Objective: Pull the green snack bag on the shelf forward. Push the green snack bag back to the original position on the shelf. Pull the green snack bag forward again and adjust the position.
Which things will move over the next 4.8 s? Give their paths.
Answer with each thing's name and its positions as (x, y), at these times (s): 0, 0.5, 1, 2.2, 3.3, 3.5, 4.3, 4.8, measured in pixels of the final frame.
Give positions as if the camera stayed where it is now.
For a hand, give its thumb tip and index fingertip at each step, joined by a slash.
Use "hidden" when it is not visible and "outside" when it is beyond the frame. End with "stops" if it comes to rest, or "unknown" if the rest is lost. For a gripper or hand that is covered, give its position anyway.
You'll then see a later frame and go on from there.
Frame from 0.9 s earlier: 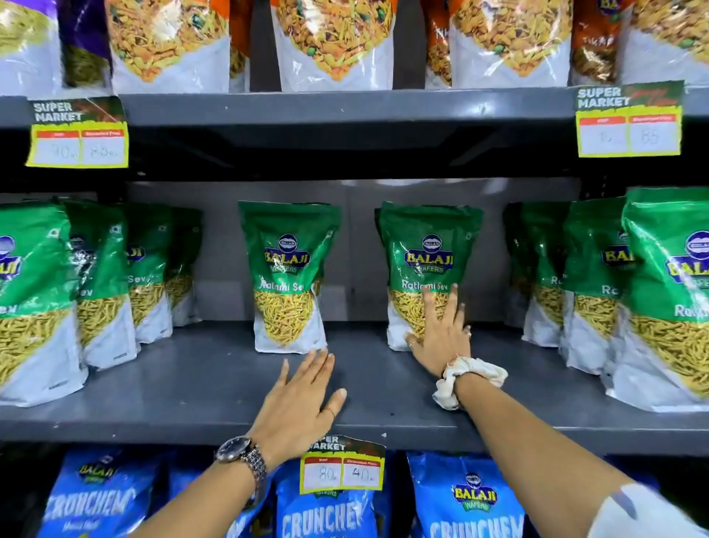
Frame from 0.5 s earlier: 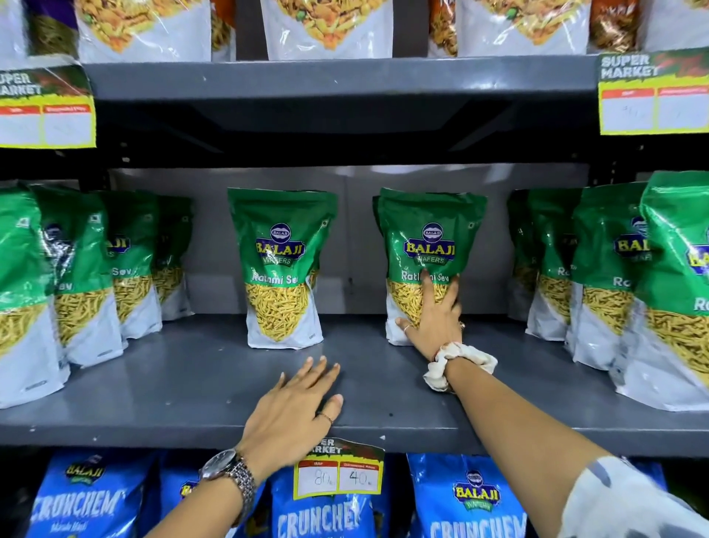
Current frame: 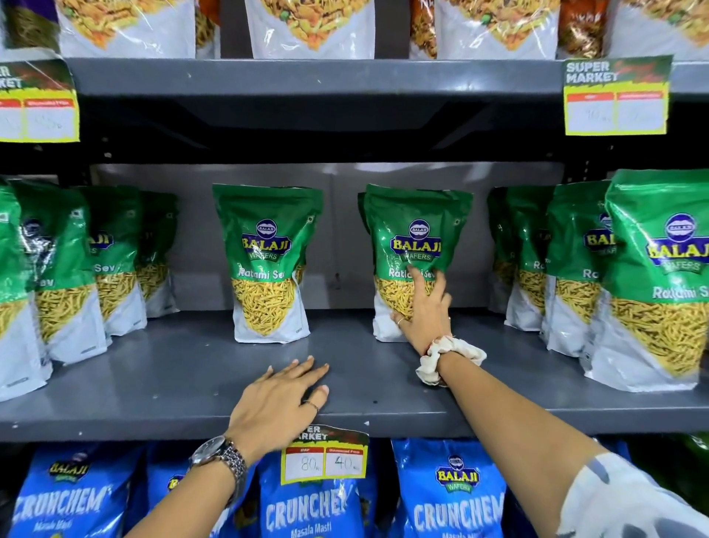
green Balaji Ratlami Sev bag: (417, 264) (438, 276) (455, 284) (450, 281) stops
green Balaji Ratlami Sev bag: (267, 264) (267, 264) (267, 264) (267, 264) (265, 261) (267, 261) (256, 267) (227, 281)
left hand: (326, 383)/(331, 356) (326, 384)/(329, 358) (325, 386)/(327, 361) (144, 387)/(156, 368) (120, 392)/(151, 380) (122, 393)/(147, 383) (118, 391)/(152, 373) (118, 392)/(152, 372)
right hand: (396, 314)/(413, 268) (420, 342)/(435, 283) (432, 356)/(451, 293) (283, 323)/(302, 287) (248, 308)/(288, 273) (233, 310)/(287, 279) (236, 319)/(257, 262) (198, 351)/(227, 282)

